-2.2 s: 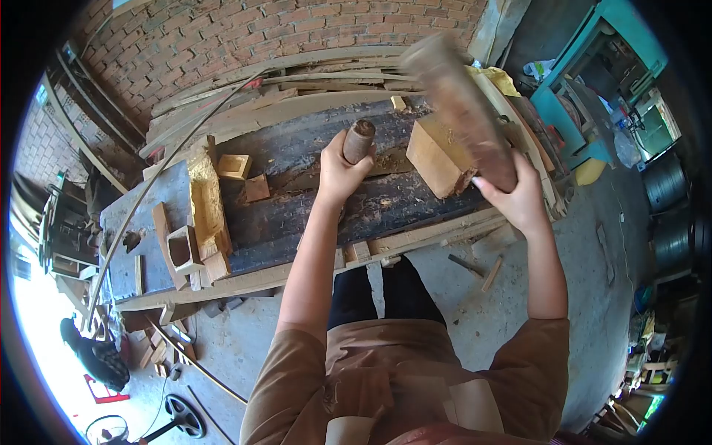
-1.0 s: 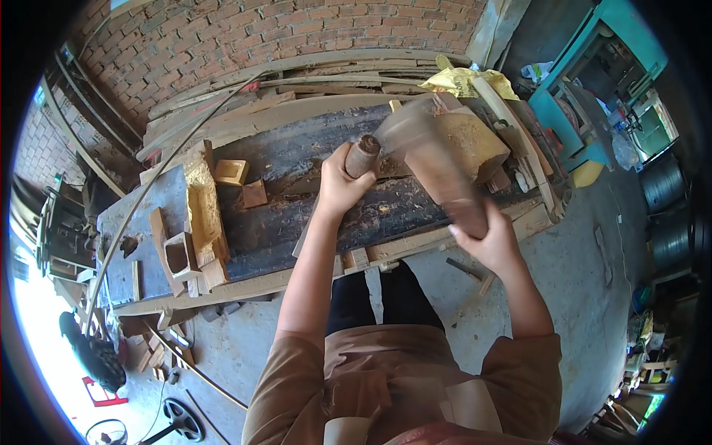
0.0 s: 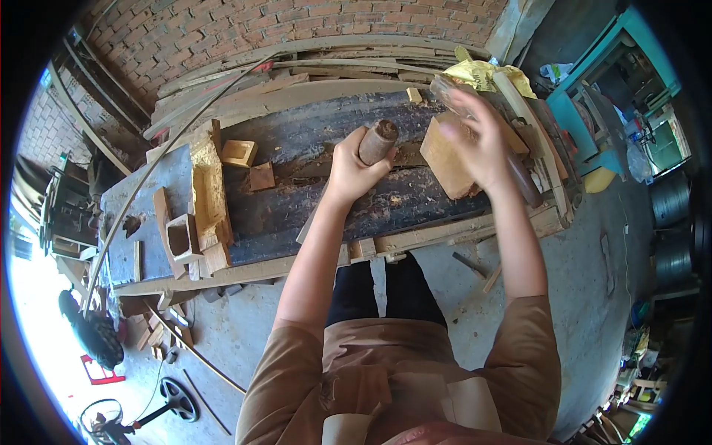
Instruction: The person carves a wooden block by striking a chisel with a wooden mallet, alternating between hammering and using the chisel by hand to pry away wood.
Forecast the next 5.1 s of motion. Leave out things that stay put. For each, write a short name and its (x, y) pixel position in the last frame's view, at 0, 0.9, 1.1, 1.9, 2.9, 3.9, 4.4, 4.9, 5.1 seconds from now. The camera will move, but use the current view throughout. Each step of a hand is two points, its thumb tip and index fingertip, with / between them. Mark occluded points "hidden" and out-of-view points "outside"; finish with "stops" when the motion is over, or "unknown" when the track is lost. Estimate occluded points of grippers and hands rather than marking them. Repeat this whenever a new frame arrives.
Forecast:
long wooden mallet: (503, 147) (503, 147) (503, 147) (503, 147) (503, 147) (491, 95) (449, 132) (526, 129) (472, 135)
wooden-handled chisel: (375, 145) (387, 171) (379, 172) (368, 165) (336, 121) (363, 126) (375, 142) (367, 140) (373, 140)
flat wooden workpiece with carved hollow: (305, 229) (334, 198) (334, 198) (334, 198) (303, 226) stops
left hand: (391, 156)/(378, 146) (348, 214)/(321, 184) (348, 214)/(323, 185) (347, 214)/(321, 184) (364, 139)/(355, 115) (376, 142)/(368, 135) (386, 153)/(378, 141) stops
right hand: (434, 125)/(450, 90) (408, 140)/(414, 135) (389, 143)/(397, 137) (371, 130)/(378, 128) (312, 129)/(328, 92) (480, 127)/(496, 117) (478, 186)/(488, 159) (492, 187)/(507, 159) (486, 196)/(500, 171)

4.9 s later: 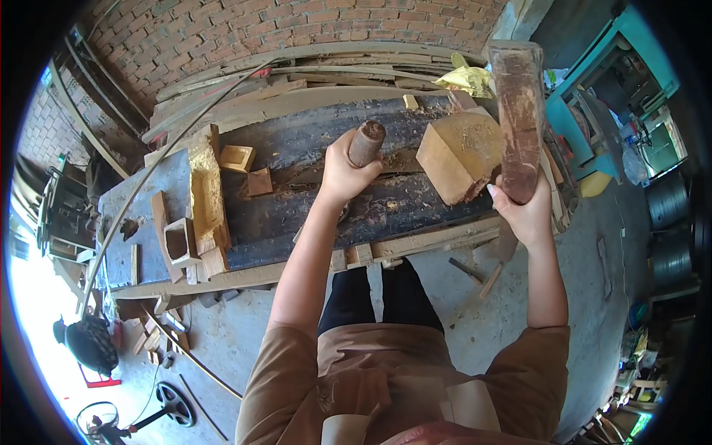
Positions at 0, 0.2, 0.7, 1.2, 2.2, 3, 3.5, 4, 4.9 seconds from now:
long wooden mallet: (520, 133) (466, 141) (470, 129) (470, 116) (489, 105) (487, 140) stops
wooden-handled chisel: (364, 146) (370, 146) (370, 144) (370, 140) (349, 132) (355, 134) (384, 154) (386, 169) (350, 171)
flat wooden workpiece with carved hollow: (299, 234) (299, 234) (299, 234) (299, 234) (299, 234) (299, 234) (332, 199) (330, 205) (330, 206)
left hand: (376, 161)/(371, 151) (380, 161)/(374, 150) (381, 161)/(376, 149) (380, 156)/(375, 145) (364, 147)/(354, 142) (377, 142)/(364, 128) (343, 215)/(314, 188) (348, 217)/(315, 200) (347, 217)/(316, 199)
right hand: (486, 191)/(502, 164) (481, 201)/(495, 175) (475, 188)/(491, 166) (472, 176)/(487, 154) (480, 132)/(500, 123) (332, 115)/(331, 110) (394, 116)/(395, 122) (401, 136)/(400, 136) (329, 163)/(337, 163)

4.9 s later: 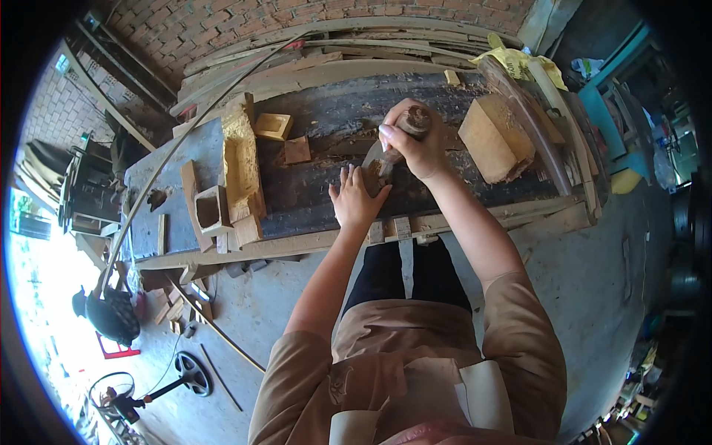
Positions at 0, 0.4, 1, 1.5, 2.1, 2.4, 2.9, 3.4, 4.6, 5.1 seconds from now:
long wooden mallet: (531, 120) (531, 120) (531, 120) (531, 120) (531, 120) (531, 120) (531, 120) (531, 120) (522, 106) (525, 104)
wooden-handled chisel: (403, 138) (405, 134) (406, 136) (397, 126) (404, 130) (415, 134) (410, 127) (359, 125) (390, 113) (397, 110)
right hand: (382, 129)/(389, 130) (377, 135)/(386, 136) (378, 133)/(388, 135) (371, 122)/(380, 128) (377, 127)/(385, 131) (394, 127)/(396, 128) (378, 137)/(403, 92) (487, 143)/(488, 118) (522, 123)/(539, 108) (522, 127)/(541, 128)

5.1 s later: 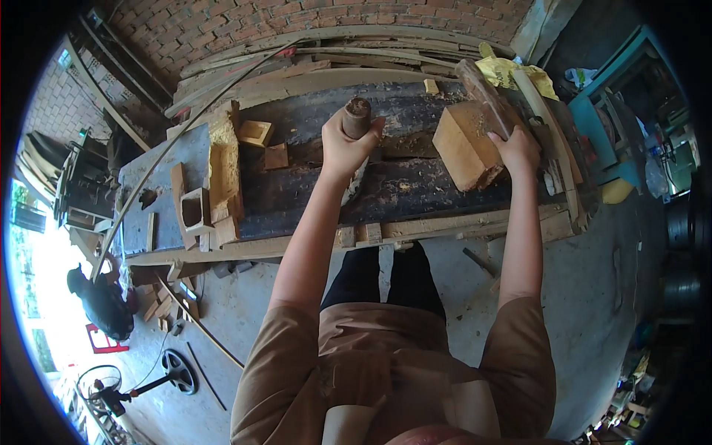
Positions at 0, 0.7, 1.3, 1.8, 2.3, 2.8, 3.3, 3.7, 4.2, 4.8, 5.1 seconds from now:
long wooden mallet: (498, 111) (494, 112) (494, 111) (495, 111) (493, 110) (502, 73) (495, 67) (493, 77) (459, 105) (540, 90) (527, 90)
wooden-handled chisel: (356, 120) (312, 115) (338, 108) (344, 102) (351, 90) (369, 87) (384, 94) (389, 96) (391, 102) (386, 98) (387, 98)
left hand: (382, 123)/(366, 128) (339, 104)/(331, 113) (367, 100)/(349, 106) (369, 104)/(352, 106) (371, 92)/(358, 96) (384, 95)/(373, 92) (395, 105)/(383, 101) (397, 109)/(387, 102) stops
right hand: (493, 134)/(514, 135) (490, 134)/(512, 130) (490, 134)/(512, 131) (491, 133)/(511, 131) (491, 134)/(512, 134) (491, 114)/(511, 103) (495, 123)/(503, 110) (485, 137)/(490, 124) (494, 159)/(501, 135) (504, 144)/(515, 129) (501, 149)/(518, 127)

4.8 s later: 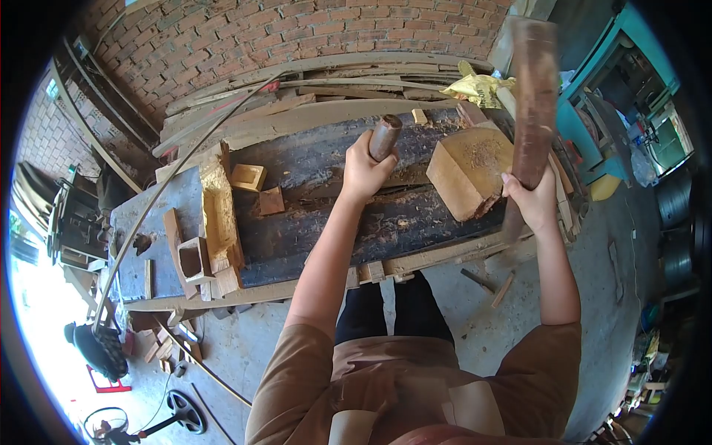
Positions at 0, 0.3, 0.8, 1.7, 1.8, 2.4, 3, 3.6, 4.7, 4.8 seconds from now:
long wooden mallet: (534, 120) (522, 123) (517, 124) (486, 135) (481, 141) (493, 156) stops
wooden-handled chisel: (383, 140) (384, 140) (385, 141) (392, 145) (390, 144) (393, 144) (389, 182) (417, 195) stops
flat wooden workpiece with carved hollow: (359, 225) (359, 225) (359, 225) (359, 225) (359, 225) (359, 225) (334, 223) (343, 235) (338, 235) (337, 235)
left hand: (394, 153)/(383, 144) (394, 154)/(384, 144) (395, 154)/(384, 146) (397, 160)/(390, 150) (397, 158)/(389, 148) (398, 159)/(390, 147) (359, 232)/(323, 201) (361, 254)/(343, 213) stops
right hand: (502, 178)/(512, 161) (500, 183)/(515, 160) (493, 187)/(506, 168) (499, 171)/(520, 158) (490, 172)/(506, 157) (414, 151)/(419, 119) (402, 159)/(406, 145) (445, 164)/(447, 157) (451, 172)/(452, 167) (450, 169)/(452, 165)

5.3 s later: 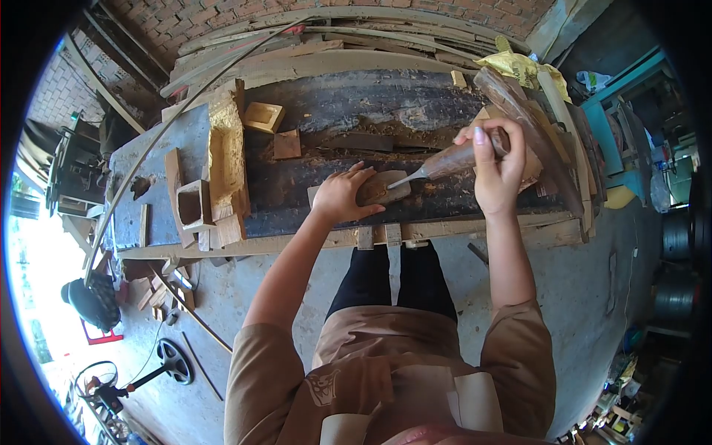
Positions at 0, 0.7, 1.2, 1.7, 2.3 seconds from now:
long wooden mallet: (536, 136) (536, 136) (536, 136) (536, 136) (531, 104)
wooden-handled chisel: (447, 161) (421, 149) (428, 139) (421, 133) (467, 136)
flat wooden workpiece with carved hollow: (367, 190) (374, 191) (406, 193) stops
left hand: (379, 211)/(370, 168) (382, 212)/(370, 169) (389, 202)/(372, 143) (448, 146)/(436, 142) (481, 153)/(473, 136)
right hand: (475, 132)/(481, 125) (419, 124)/(436, 109) (416, 130)/(432, 101) (509, 101)/(520, 79) (525, 127)/(542, 129)

